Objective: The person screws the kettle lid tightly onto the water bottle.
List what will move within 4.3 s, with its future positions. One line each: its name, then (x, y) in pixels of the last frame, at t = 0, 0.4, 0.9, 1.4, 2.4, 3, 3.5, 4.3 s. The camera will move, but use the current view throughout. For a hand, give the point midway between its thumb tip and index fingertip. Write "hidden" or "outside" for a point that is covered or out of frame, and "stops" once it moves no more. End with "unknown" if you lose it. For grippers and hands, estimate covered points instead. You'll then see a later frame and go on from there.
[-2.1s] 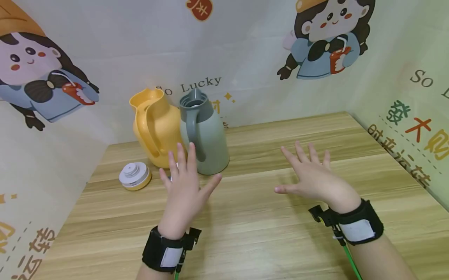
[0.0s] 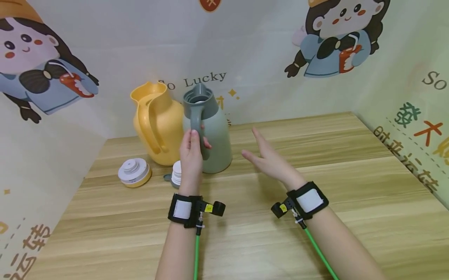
gray-green thermos jug: (208, 133) (208, 133) (209, 136) (210, 145) (220, 149) (231, 155) (240, 161) (248, 167)
left hand: (196, 129) (196, 130) (199, 134) (205, 142) (215, 150) (231, 165) (243, 180) (246, 183)
right hand: (241, 138) (231, 143) (226, 154) (223, 157) (228, 159) (240, 168) (248, 177) (254, 181)

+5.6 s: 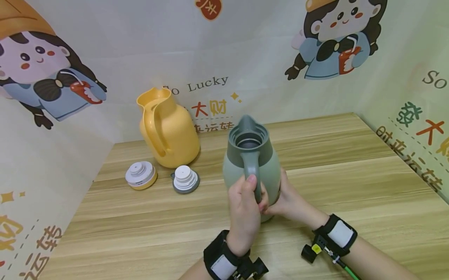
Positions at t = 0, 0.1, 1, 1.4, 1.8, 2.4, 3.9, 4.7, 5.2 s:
gray-green lid with white threaded stopper: (185, 180) (185, 180) (185, 180) (185, 180) (185, 180) (185, 180) (185, 180) (192, 177) (195, 174)
left hand: (250, 183) (250, 183) (252, 185) (252, 185) (252, 184) (244, 180) (186, 159) (188, 163) (188, 167)
right hand: (257, 184) (257, 185) (257, 185) (258, 184) (258, 183) (262, 180) (268, 181) (256, 192) (246, 198)

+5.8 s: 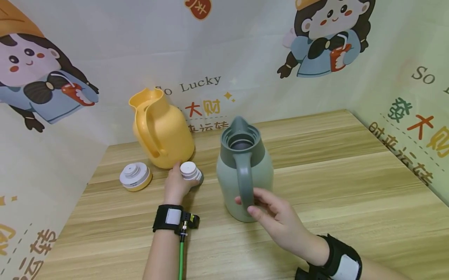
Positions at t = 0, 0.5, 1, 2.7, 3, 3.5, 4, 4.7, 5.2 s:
gray-green lid with white threaded stopper: (191, 173) (192, 172) (192, 170) (188, 155) (184, 150) (183, 143) (178, 136) (180, 129) (196, 130)
left hand: (187, 169) (189, 169) (189, 167) (188, 154) (185, 149) (183, 139) (183, 136) (195, 142) (209, 145)

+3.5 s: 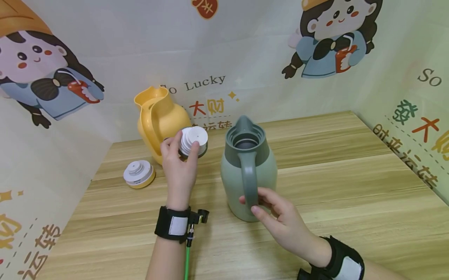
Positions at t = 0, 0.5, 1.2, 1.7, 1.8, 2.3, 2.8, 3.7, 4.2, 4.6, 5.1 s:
gray-green lid with white threaded stopper: (192, 142) (190, 134) (201, 126) (215, 126) (218, 125) (232, 120) (241, 125) (245, 129) stops
left hand: (188, 138) (188, 135) (201, 141) (215, 144) (217, 142) (227, 137) (238, 143) (241, 153) (240, 160) (233, 166) (221, 128)

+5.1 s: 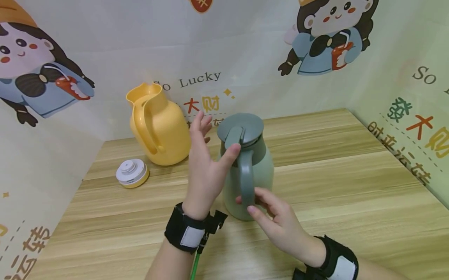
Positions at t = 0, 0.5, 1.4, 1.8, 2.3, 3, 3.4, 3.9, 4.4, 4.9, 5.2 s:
left hand: (216, 127) (227, 127) (216, 124) (215, 124) (210, 121) (212, 122) (210, 120) (212, 118) (213, 122) (225, 121) (236, 124)

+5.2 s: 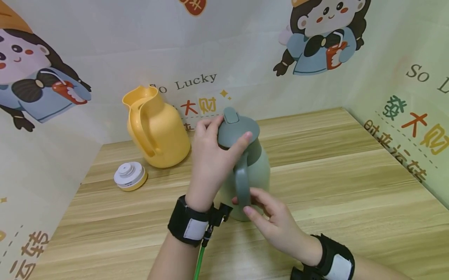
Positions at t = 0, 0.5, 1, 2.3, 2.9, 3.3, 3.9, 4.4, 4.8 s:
left hand: (231, 125) (232, 129) (232, 132) (234, 131) (237, 130) (237, 130) (237, 129) (241, 126) (246, 126)

